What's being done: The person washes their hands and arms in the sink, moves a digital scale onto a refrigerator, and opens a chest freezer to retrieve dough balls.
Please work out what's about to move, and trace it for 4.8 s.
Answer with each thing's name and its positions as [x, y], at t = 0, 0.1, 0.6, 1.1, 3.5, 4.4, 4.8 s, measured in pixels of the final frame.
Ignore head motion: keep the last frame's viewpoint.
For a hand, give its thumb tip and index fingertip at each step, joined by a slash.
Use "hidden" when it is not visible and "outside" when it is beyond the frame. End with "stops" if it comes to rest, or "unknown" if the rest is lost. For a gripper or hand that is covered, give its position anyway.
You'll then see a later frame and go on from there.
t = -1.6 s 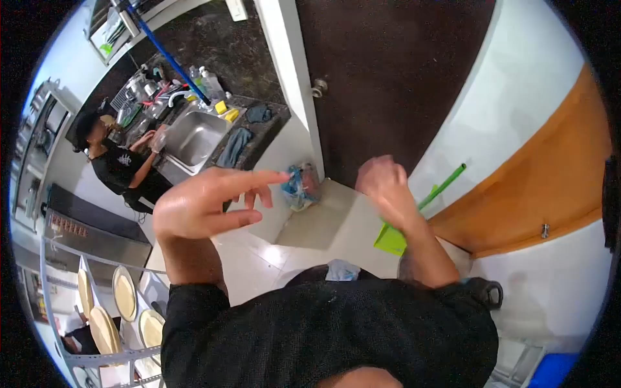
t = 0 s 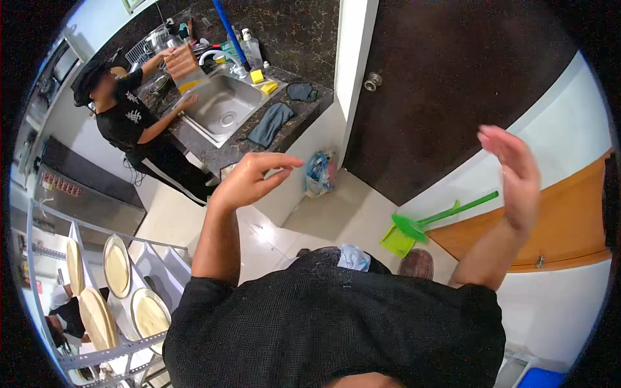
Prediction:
left hand: [287, 174]/[301, 164] [301, 170]/[314, 157] [281, 175]/[297, 154] [341, 209]/[360, 205] [291, 161]/[308, 148] [324, 159]/[332, 161] [350, 149]/[360, 150]
right hand: [482, 158]/[477, 135] [521, 226]/[523, 223] [386, 152]/[368, 139] [498, 221]/[496, 203] [431, 188]/[441, 169] [384, 192]/[377, 185] [420, 213]/[416, 206]

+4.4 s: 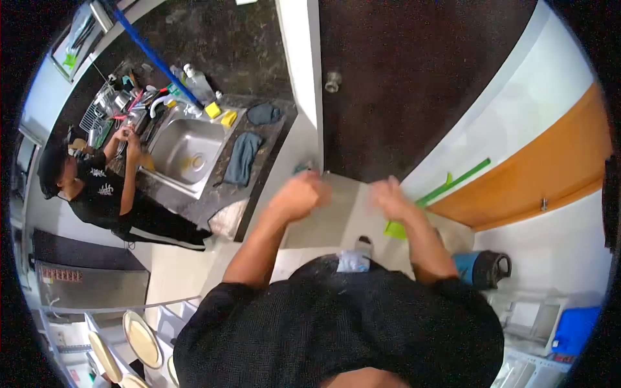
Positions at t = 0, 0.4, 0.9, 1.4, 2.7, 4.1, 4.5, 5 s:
left hand: [311, 189]/[320, 188] [333, 168]/[344, 165] [345, 193]/[340, 189] [282, 259]/[281, 254] outside outside outside unknown
right hand: [379, 197]/[370, 191] [419, 204]/[413, 198] [390, 193]/[382, 190] [305, 221]/[297, 220] [263, 382]/[265, 386] outside outside outside

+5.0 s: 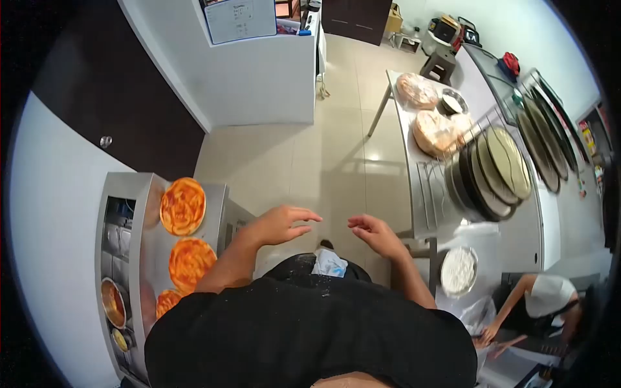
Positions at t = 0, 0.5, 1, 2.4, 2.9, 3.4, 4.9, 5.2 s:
left hand: [307, 229]/[318, 219] [296, 102]/[303, 98] [351, 33]/[356, 33] [450, 29]/[453, 32] [483, 50]/[485, 53] [513, 81]/[514, 84] [554, 157]/[555, 160] [553, 174]/[553, 176]
right hand: [354, 230]/[349, 222] [344, 93]/[340, 92] [375, 53]/[374, 54] [464, 40]/[466, 42] [488, 59]/[489, 61] [512, 94]/[513, 96] [554, 175]/[553, 175] [554, 179]/[553, 181]

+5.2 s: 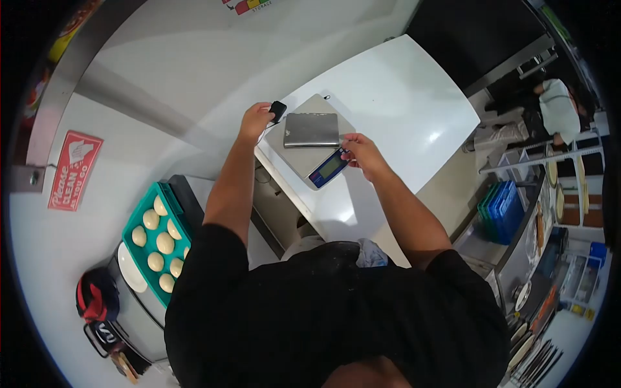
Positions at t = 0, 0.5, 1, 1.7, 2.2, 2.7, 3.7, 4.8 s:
digital scale with blue keypad: [314, 143] [314, 143] [314, 143] [308, 155] [406, 150] [528, 214] hidden [537, 18]
black power adapter with cord: [277, 111] [303, 115] [331, 122] [335, 146] [435, 147] [542, 221] hidden hidden
steel dough scraper: [311, 130] [311, 130] [311, 130] [307, 139] [407, 128] [538, 202] hidden hidden
left hand: [274, 114]/[269, 107] [299, 124]/[292, 110] [275, 166]/[272, 159] [287, 142]/[269, 144] [402, 145]/[365, 115] [537, 214]/[530, 177] unknown
right hand: [345, 143]/[343, 139] [350, 134]/[349, 130] [333, 128]/[332, 114] [331, 133]/[339, 131] [449, 140]/[446, 129] [554, 222]/[547, 214] unknown

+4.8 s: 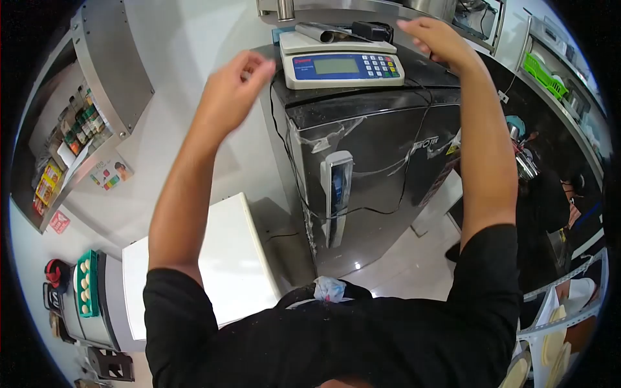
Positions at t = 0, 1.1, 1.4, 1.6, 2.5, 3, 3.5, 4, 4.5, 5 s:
white chest freezer lid: [209, 264] [209, 264] [209, 264] [209, 264] [209, 264] [209, 264] [209, 264] [190, 280] [182, 265] [163, 196]
left hand: [274, 70]/[262, 68] [275, 204]/[275, 200] [268, 82]/[267, 89] [320, 25]/[325, 35] [263, 50]/[263, 52] [228, 79]/[231, 69] [198, 310]/[206, 307] [201, 340]/[204, 333] [188, 333]/[187, 323] [195, 335]/[194, 325]
right hand: [401, 28]/[408, 35] [373, 191]/[359, 170] [382, 197]/[371, 181] [417, 65]/[411, 63] [375, 21]/[372, 15] outside [265, 283]/[271, 281] [270, 282]/[281, 289] [256, 251]/[262, 250] [205, 291]/[204, 276]

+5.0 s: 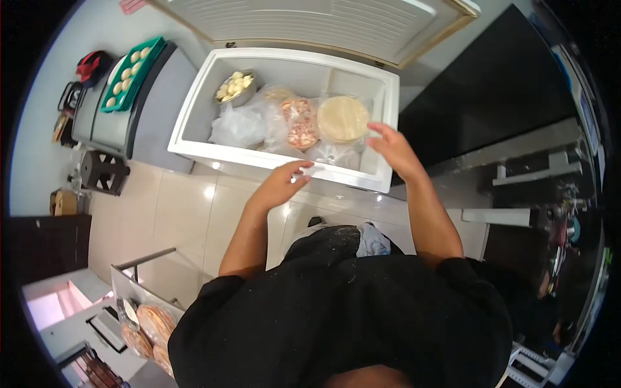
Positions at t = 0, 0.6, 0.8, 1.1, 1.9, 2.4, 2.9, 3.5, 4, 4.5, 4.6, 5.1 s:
metal bowl of dough balls: [236, 87] [236, 87] [236, 87] [236, 87] [236, 90] [299, 94] [339, 107] stops
left hand: [306, 176]/[308, 163] [262, 172]/[261, 159] [244, 161]/[243, 150] [221, 140]/[222, 133] [212, 136]/[211, 134] [215, 133]/[217, 129] [270, 119]/[275, 115] [292, 110]/[298, 108] [288, 113]/[294, 110] [290, 115]/[295, 113] [289, 116]/[294, 113] [292, 113]/[298, 109]
right hand: [372, 137]/[372, 120] [321, 131]/[314, 123] [295, 129]/[289, 125] [252, 105]/[257, 98] [248, 97]/[250, 98] [309, 112]/[311, 112] [344, 124]/[346, 123] [353, 125]/[354, 118] [353, 120]/[352, 116] [350, 124]/[354, 121] [351, 123]/[355, 120] [350, 112]/[351, 112]

